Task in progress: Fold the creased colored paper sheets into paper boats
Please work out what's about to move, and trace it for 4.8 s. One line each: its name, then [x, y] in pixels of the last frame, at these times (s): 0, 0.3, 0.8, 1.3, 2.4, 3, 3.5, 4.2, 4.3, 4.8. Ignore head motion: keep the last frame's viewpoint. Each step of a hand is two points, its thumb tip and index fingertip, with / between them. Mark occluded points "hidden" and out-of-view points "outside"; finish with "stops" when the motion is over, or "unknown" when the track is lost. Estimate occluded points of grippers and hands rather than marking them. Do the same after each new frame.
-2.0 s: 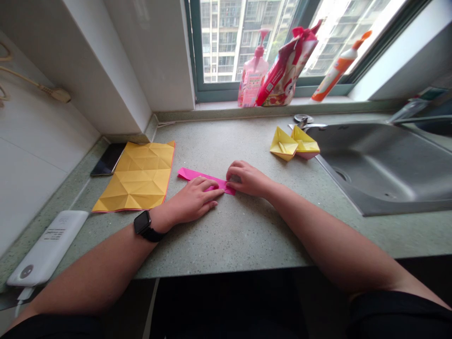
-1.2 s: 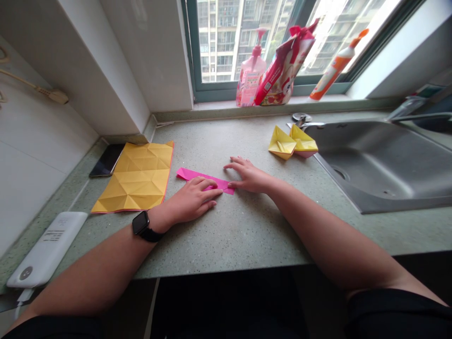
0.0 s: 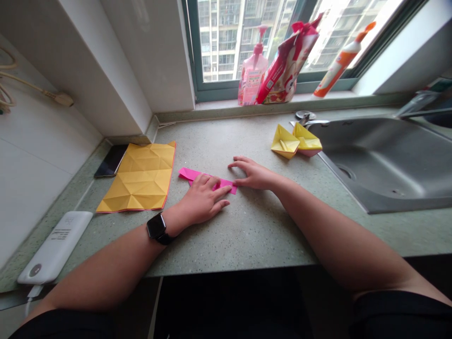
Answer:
pink folded paper: [210, 180] [210, 178] [210, 188] [217, 177] [221, 174] [221, 173] stops
left hand: [228, 203]/[230, 189] [225, 200]/[224, 197] [204, 186]/[202, 185] [212, 197]/[212, 181] [210, 193]/[212, 191] [212, 193]/[210, 195] [213, 193]/[211, 195] [210, 187]/[207, 190] [210, 188]/[206, 190] [211, 188]/[212, 188]
right hand: [232, 185]/[226, 170] [233, 185]/[226, 170] [236, 180]/[228, 161] [228, 179]/[221, 179] [227, 184]/[222, 181] [227, 184]/[221, 186] [226, 186]/[219, 185] [227, 187]/[221, 188] [227, 187]/[221, 188] [226, 186]/[219, 184]

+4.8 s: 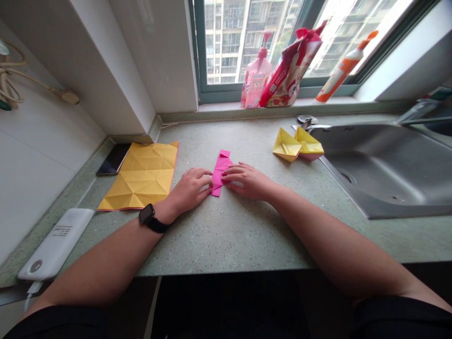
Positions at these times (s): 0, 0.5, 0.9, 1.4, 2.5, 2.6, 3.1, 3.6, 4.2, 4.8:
left hand: [212, 189]/[213, 189] [211, 193]/[216, 194] [210, 193]/[217, 193] [212, 195]/[216, 196] [210, 197]/[215, 196] [210, 197]/[216, 196] [211, 198]/[217, 195] [211, 197]/[213, 181] [202, 175]/[201, 178] [185, 162]/[175, 145]
right hand: [228, 187]/[220, 185] [225, 194]/[216, 195] [226, 187]/[221, 189] [225, 191]/[219, 192] [226, 187]/[223, 190] [231, 178]/[228, 181] [235, 177]/[227, 167] [236, 168]/[230, 167] [235, 173]/[230, 166] [234, 173]/[229, 157]

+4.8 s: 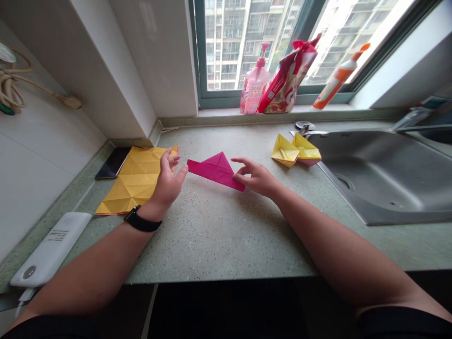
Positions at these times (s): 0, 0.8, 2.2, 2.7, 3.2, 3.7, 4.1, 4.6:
pink folded paper: [216, 170] [216, 186] [220, 178] stops
left hand: [185, 166]/[175, 149] [212, 199]/[214, 186] [210, 199]/[211, 200] [210, 199]/[212, 198] [210, 199]/[214, 199] [210, 202]/[213, 205] [208, 202]/[214, 203] [212, 209]/[218, 203]
right hand: [233, 177]/[228, 161] [231, 192]/[218, 190] [227, 194]/[219, 196] [226, 195]/[219, 198] [226, 195]/[219, 198] [223, 203]/[214, 204] [223, 201]/[218, 204] [225, 197]/[221, 200]

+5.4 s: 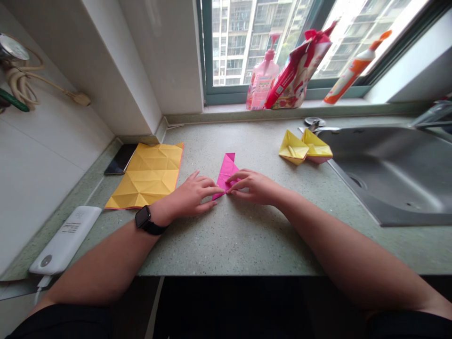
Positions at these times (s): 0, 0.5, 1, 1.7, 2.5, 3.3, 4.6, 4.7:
pink folded paper: [226, 174] [224, 176] [214, 181] [215, 176] stops
left hand: [215, 203]/[223, 197] [205, 185]/[205, 186] [209, 187]/[208, 173] [209, 190]/[223, 188] [212, 195]/[231, 192] [221, 202]/[231, 195] [229, 206]/[234, 195] [228, 204]/[232, 196]
right hand: [231, 194]/[226, 196] [233, 188]/[227, 181] [238, 202]/[215, 191] [235, 188]/[232, 190] [233, 185]/[235, 189] [231, 188]/[229, 182] [233, 189]/[229, 174] [233, 189]/[229, 174]

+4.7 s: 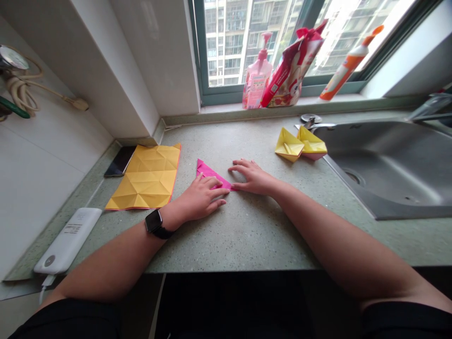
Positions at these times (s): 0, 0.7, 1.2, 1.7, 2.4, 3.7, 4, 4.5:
pink folded paper: [213, 175] [212, 175] [213, 176] [220, 183] [220, 186] [217, 176] [214, 175] [217, 176]
left hand: [224, 202]/[229, 195] [220, 203]/[227, 194] [219, 201]/[224, 195] [220, 206]/[219, 206] [219, 198]/[218, 183] [217, 186]/[206, 163] [218, 189]/[209, 158] [218, 190]/[209, 157]
right hand: [230, 188]/[226, 173] [228, 189]/[225, 173] [235, 192]/[227, 173] [233, 180]/[227, 176] [229, 173]/[224, 169] [225, 180]/[220, 175] [224, 187]/[209, 184] [225, 177]/[225, 163]

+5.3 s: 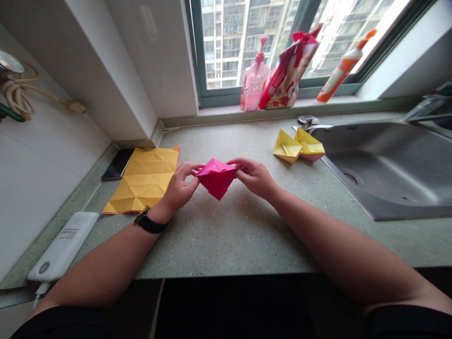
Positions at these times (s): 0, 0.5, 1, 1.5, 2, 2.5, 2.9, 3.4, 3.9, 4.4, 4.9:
pink folded paper: [217, 177] [219, 173] [218, 181] [221, 187] stops
left hand: [202, 176]/[205, 168] [203, 177]/[207, 169] [204, 181]/[208, 177] [219, 190]/[214, 184] [224, 198]/[222, 175] [224, 200]/[221, 176] [225, 199]/[221, 176] [225, 200]/[218, 173] [225, 200]/[215, 174] [219, 196]/[214, 174] [218, 205]/[221, 194]
right hand: [231, 172]/[225, 167] [238, 164]/[231, 166] [233, 179]/[226, 174] [233, 182]/[227, 178] [222, 194]/[216, 177] [221, 196]/[214, 173] [220, 196]/[215, 172] [221, 195]/[218, 172] stops

